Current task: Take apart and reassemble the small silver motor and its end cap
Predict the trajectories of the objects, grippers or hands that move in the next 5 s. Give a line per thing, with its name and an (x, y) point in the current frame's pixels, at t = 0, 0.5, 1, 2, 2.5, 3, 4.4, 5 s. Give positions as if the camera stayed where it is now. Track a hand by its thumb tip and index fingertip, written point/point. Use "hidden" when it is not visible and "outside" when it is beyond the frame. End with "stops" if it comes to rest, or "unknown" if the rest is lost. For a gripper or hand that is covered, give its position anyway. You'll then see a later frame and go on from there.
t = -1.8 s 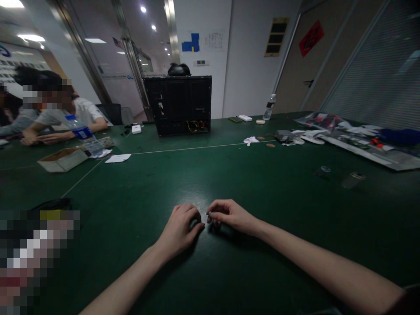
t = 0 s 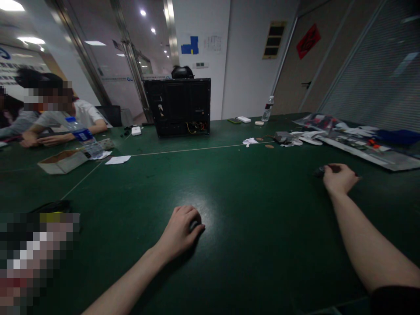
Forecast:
small silver cylindrical motor: hidden hidden hidden (222, 196) (209, 219) (210, 218) stops
left hand: (204, 226)/(202, 225) (203, 226)/(201, 225) (203, 226)/(202, 226) (205, 227)/(203, 224) (205, 230)/(205, 219) (205, 230)/(205, 219) (207, 230)/(206, 219) (207, 230)/(207, 215)
right hand: (327, 168)/(328, 167) (324, 169)/(326, 169) (338, 175)/(352, 167) (221, 205)/(217, 186) (210, 230)/(203, 210) (214, 229)/(206, 209) (211, 233)/(203, 202) (216, 228)/(204, 202)

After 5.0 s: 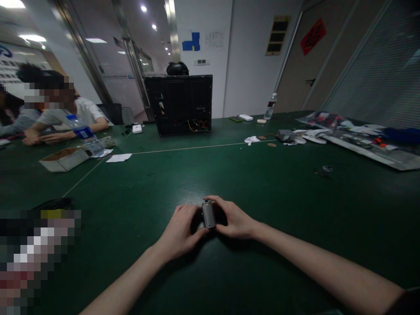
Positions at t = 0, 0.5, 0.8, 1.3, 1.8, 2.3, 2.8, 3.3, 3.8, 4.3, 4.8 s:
left hand: (207, 229)/(207, 215) (206, 229)/(206, 208) stops

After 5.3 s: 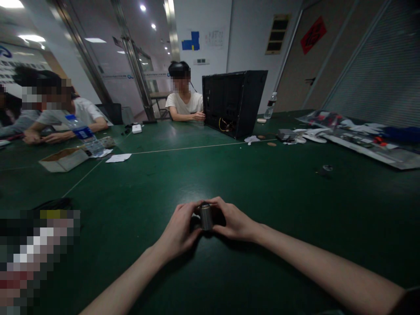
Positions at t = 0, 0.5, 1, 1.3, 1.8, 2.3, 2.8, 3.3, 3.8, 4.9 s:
left hand: (200, 229)/(205, 205) (201, 229)/(205, 205) (201, 229)/(206, 204) (200, 228)/(204, 206) (200, 229)/(204, 205) (200, 229)/(205, 204) (200, 227)/(205, 204) (198, 225)/(203, 206) (204, 226)/(206, 212) (204, 228)/(206, 216)
right hand: (211, 232)/(204, 205) (211, 232)/(205, 205) (212, 231)/(205, 205) (212, 232)/(205, 204) (211, 231)/(204, 204) (211, 231)/(205, 204) (212, 229)/(206, 203) (211, 227)/(205, 203) (214, 229)/(204, 206) (207, 214)/(206, 216)

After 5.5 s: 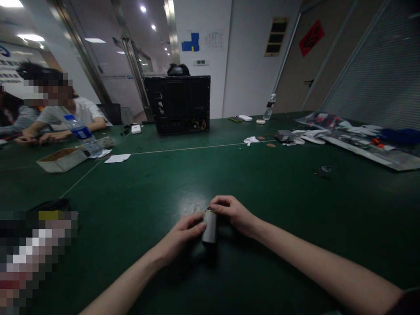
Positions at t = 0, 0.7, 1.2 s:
small silver cylindrical motor: (209, 227) (207, 222) (202, 216)
left hand: (207, 225)/(213, 218) (209, 230)/(211, 218) (203, 225)/(205, 212)

